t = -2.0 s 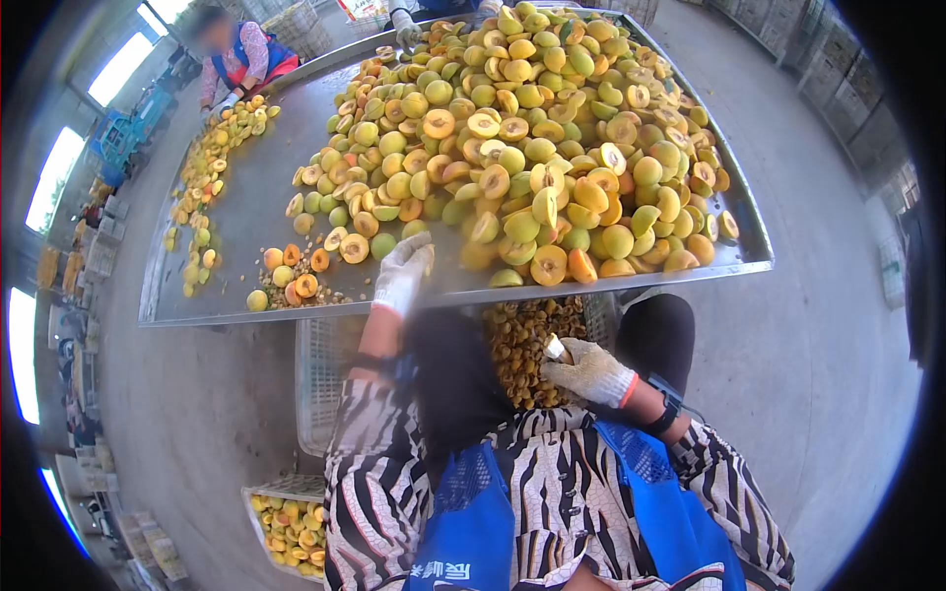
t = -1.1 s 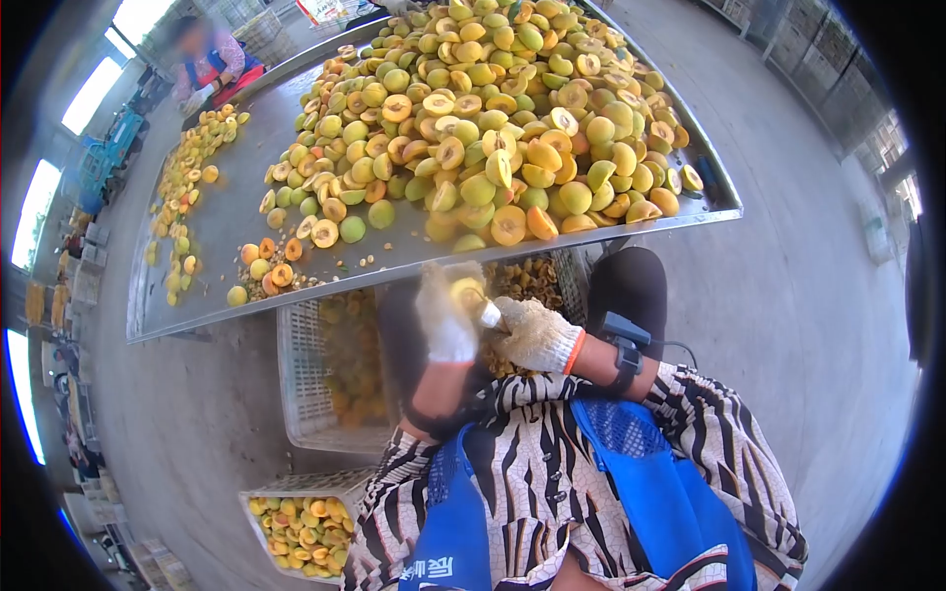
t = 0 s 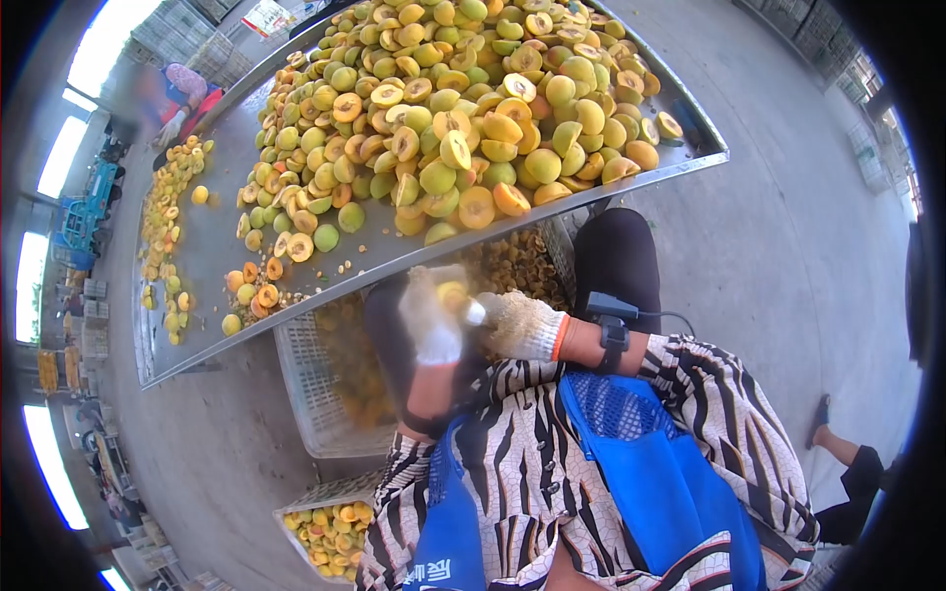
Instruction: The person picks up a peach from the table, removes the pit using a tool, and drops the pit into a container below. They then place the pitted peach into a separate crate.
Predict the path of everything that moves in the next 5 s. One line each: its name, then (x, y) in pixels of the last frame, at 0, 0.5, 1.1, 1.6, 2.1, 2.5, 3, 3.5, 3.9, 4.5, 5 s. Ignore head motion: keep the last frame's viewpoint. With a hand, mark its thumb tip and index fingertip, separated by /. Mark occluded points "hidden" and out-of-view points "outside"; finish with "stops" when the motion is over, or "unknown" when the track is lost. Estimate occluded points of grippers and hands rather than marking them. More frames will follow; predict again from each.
metal pitting tool with white handle: (475, 312) (478, 315) (477, 313) (474, 312) (494, 269) (488, 287) (501, 299) (469, 290) (467, 299) (472, 303) (478, 312)
green-yellow peach half: (350, 219) (350, 219) (350, 219) (350, 219) (350, 219) (348, 214) (372, 229) (433, 280) (446, 288) (450, 291) (460, 292)
left hand: (412, 268)/(454, 274) (427, 272)/(460, 278) (435, 256)/(471, 274) (408, 264)/(440, 273) (301, 300)/(304, 295) (354, 217)/(337, 205) (362, 211)/(362, 201) (392, 257)/(422, 249) (405, 268)/(436, 258) (410, 273)/(435, 261) (431, 273)/(453, 269)
right hand: (476, 333)/(477, 318) (482, 339)/(482, 333) (475, 343)/(477, 343) (475, 333)/(474, 330) (489, 286)/(499, 279) (491, 303)/(493, 294) (499, 313)/(502, 309) (462, 309)/(469, 295) (461, 320)/(455, 314) (472, 320)/(465, 306) (473, 329)/(466, 323)

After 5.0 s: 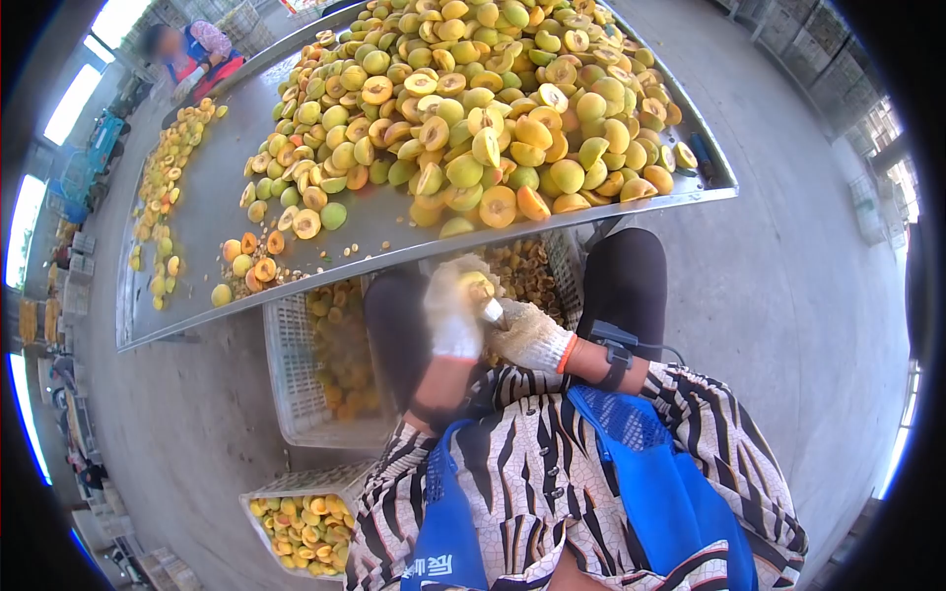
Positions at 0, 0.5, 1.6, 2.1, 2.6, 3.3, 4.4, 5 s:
metal pitting tool with white handle: (492, 310) (497, 320) (510, 338) (518, 280) (537, 276) (503, 284) (526, 316) (518, 302)
green-yellow peach half: (475, 288) (487, 296) (501, 311) hidden hidden hidden hidden hidden
yellow peach half: hidden hidden hidden (425, 203) (430, 181) (469, 303) (520, 301) (517, 282)
left hand: (451, 265)/(472, 264) (472, 266)/(496, 274) (501, 278)/(520, 290) (334, 267)/(311, 257) (446, 192)/(410, 170) (437, 263)/(468, 252) (482, 265)/(509, 271) (485, 250)/(497, 248)
right hand: (486, 326)/(478, 320) (488, 349)/(496, 353) (523, 357)/(514, 363) (507, 309)/(505, 316) (523, 301)/(521, 311) (488, 305)/(484, 307) (531, 337)/(528, 315) (507, 328)/(504, 308)

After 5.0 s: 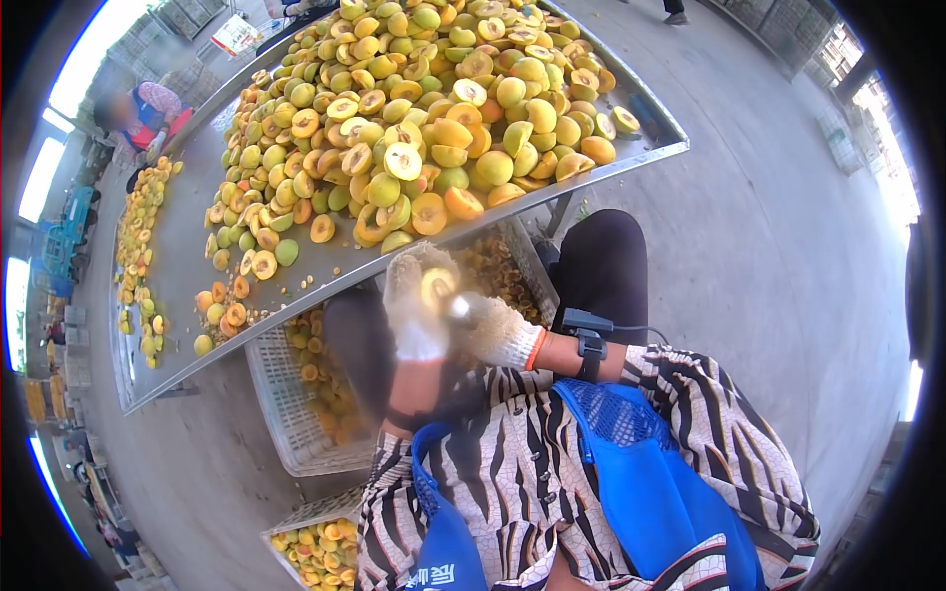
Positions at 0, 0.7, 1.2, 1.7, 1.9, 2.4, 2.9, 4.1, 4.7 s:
metal pitting tool with white handle: (460, 306) (470, 310) (471, 313) (472, 305) (464, 314) (472, 298) (479, 305) (466, 313) (466, 321)
yellow peach half: (438, 288) (457, 290) (456, 300) (456, 294) (451, 295) (448, 291) (460, 298) (455, 296) (450, 305)
left hand: (409, 262)/(424, 257) (436, 260)/(447, 258) (426, 264)/(448, 265) (423, 269)/(447, 270) (417, 270)/(434, 273) (413, 262)/(441, 263) (437, 271)/(462, 273) (425, 270)/(448, 273) (445, 287)/(460, 289)
right hand: (452, 333)/(448, 314) (472, 335)/(466, 325) (480, 330)/(471, 317) (479, 327)/(475, 313) (464, 333)/(461, 325) (470, 321)/(463, 309) (504, 320)/(492, 305) (470, 348)/(471, 351) (469, 353)/(473, 352)

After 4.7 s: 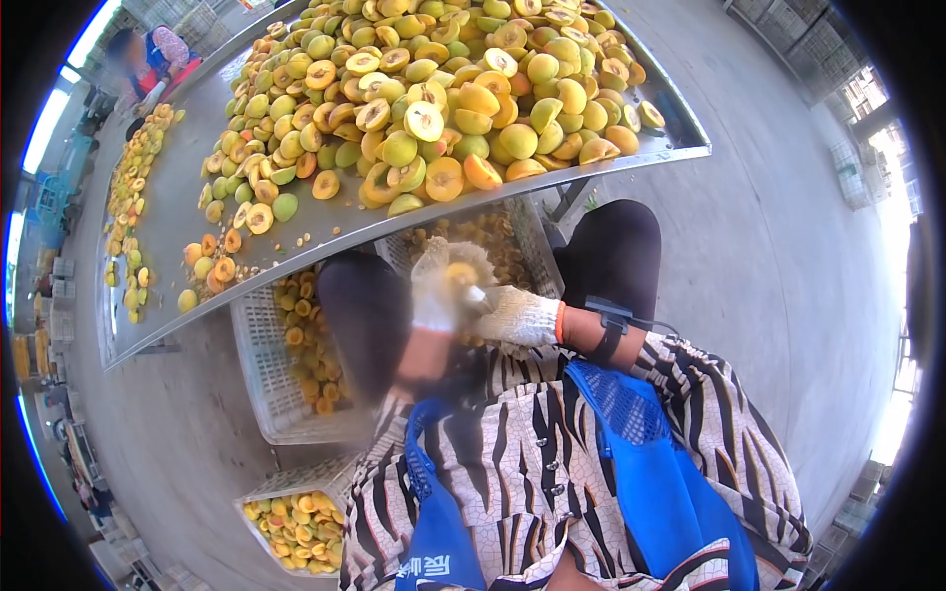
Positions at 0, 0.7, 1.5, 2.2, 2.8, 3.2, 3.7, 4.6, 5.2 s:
metal pitting tool with white handle: (475, 295) (481, 285) (498, 252) (482, 264) (475, 269) (473, 271) (479, 282) (475, 304) (493, 280)
yellow peach half: (461, 276) (398, 274) hidden hidden hidden hidden hidden hidden hidden
orange-yellow peach half: (378, 186) (378, 186) (375, 175) (441, 253) (447, 252) (449, 251) (457, 259) (471, 280) (461, 267)
left hand: (457, 257)/(471, 261) (347, 250)/(387, 240) (390, 183)/(368, 166) (416, 241)/(429, 223) (405, 245)/(414, 223) (420, 259)/(425, 227) (430, 249)/(448, 224) (453, 249)/(470, 251) (450, 236)/(462, 237)
right hand: (475, 330)/(478, 329) (481, 309)/(488, 294) (486, 261)/(493, 239) (466, 290)/(471, 277) (476, 294)/(487, 272) (480, 291)/(484, 282) (479, 309)/(477, 299) (477, 335)/(478, 334) (502, 303)/(490, 311)

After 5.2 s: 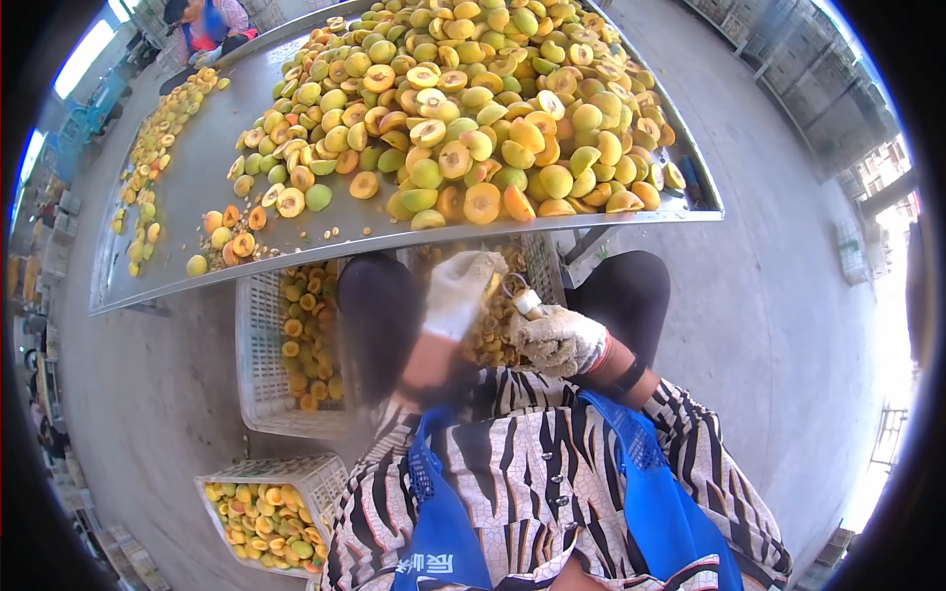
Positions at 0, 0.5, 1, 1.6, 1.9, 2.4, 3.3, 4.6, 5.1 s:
metal pitting tool with white handle: (525, 300) (519, 285) (525, 298) (506, 304) (525, 290) (506, 308) (507, 303) (490, 328) (504, 283)
yellow-green peach half: (427, 220) (427, 220) (406, 199) (467, 288) (475, 288) (483, 293) (494, 280) (471, 289) hidden
left hand: (489, 254)/(496, 258) (345, 225)/(320, 217) (407, 198)/(384, 184) (442, 262)/(466, 250) (454, 268)/(476, 252) (460, 265)/(484, 261) (474, 260)/(487, 250) (442, 252)/(467, 260) (325, 245)/(303, 236)
right hand: (530, 322)/(518, 328) (509, 314)/(510, 319) (513, 327)/(509, 333) (494, 323)/(508, 308) (513, 308)/(525, 293) (507, 333)/(521, 317) (507, 333)/(497, 322) (496, 349)/(492, 339) (503, 298)/(511, 290)

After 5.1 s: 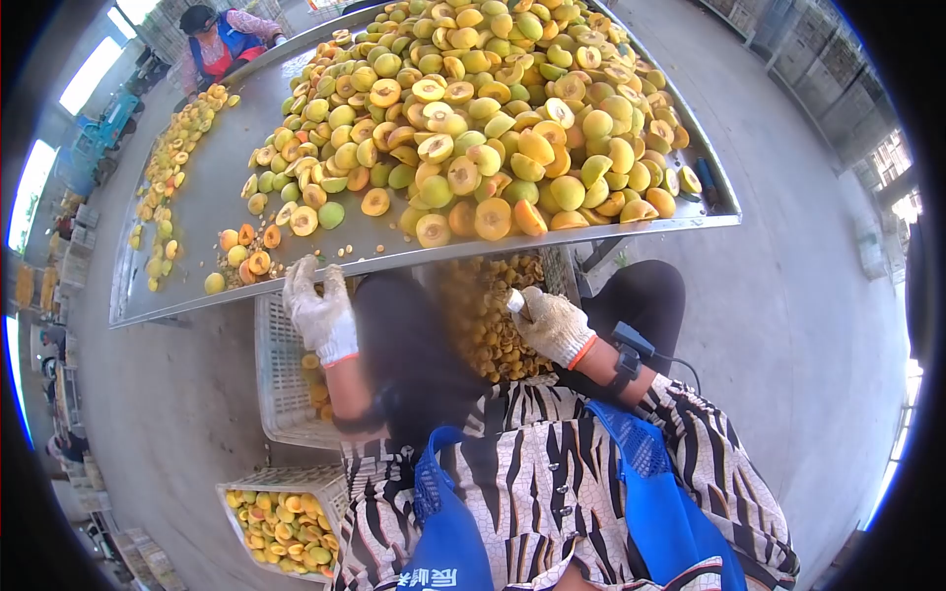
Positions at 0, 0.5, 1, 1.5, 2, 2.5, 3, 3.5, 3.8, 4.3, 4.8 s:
metal pitting tool with white handle: (514, 301) (534, 315) (517, 320) (515, 324) (520, 333) (518, 343) (515, 352) (513, 357) (536, 301) (534, 308) (505, 316)
green-yellow peach half: (435, 191) (433, 194) (436, 288) (486, 311) (498, 323) (509, 322) (508, 328) (501, 332) hidden hidden hidden
yellow peach half: hidden hidden (413, 223) (413, 223) (413, 223) (413, 223) (413, 223) (413, 223) (413, 223) (411, 207) (436, 287)
left hand: (335, 268)/(314, 259) (449, 226)/(410, 205) (414, 274)/(433, 270) (465, 283)/(488, 272) (484, 289)/(497, 292) (489, 284)/(501, 284) (499, 298)/(506, 293) (499, 302)/(503, 300) (325, 276)/(311, 266) (431, 223)/(405, 193) (412, 262)/(439, 254)
right hand: (513, 317)/(522, 308) (522, 331)/(534, 320) (504, 342)/(518, 332) (507, 346)/(524, 331) (522, 355)/(528, 335) (508, 371)/(506, 356) (508, 389)/(508, 390) (515, 374)/(510, 386) (521, 322)/(524, 327) (522, 339)/(514, 334) (494, 338)/(503, 325)

